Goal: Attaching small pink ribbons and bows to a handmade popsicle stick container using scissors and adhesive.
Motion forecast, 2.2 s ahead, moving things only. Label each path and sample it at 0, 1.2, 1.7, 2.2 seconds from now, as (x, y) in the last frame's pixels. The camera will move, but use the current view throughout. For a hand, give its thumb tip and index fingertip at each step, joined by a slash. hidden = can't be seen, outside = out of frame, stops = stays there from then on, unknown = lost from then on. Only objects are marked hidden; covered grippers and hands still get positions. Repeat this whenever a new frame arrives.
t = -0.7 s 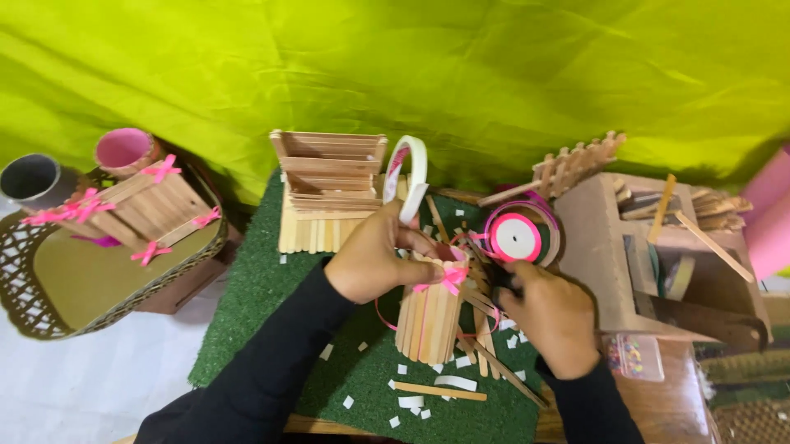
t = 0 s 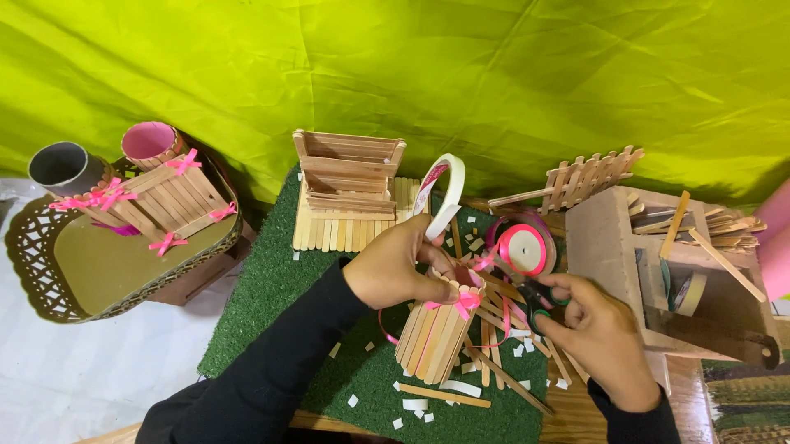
popsicle stick container with pink bow: (436, 331) (432, 347) stops
white tape roll: (439, 195) (466, 218) stops
left hand: (445, 294)/(442, 251) (455, 325)/(453, 277) stops
right hand: (545, 329)/(545, 280) (543, 325)/(537, 255) (540, 321)/(527, 261) (532, 315)/(527, 269)

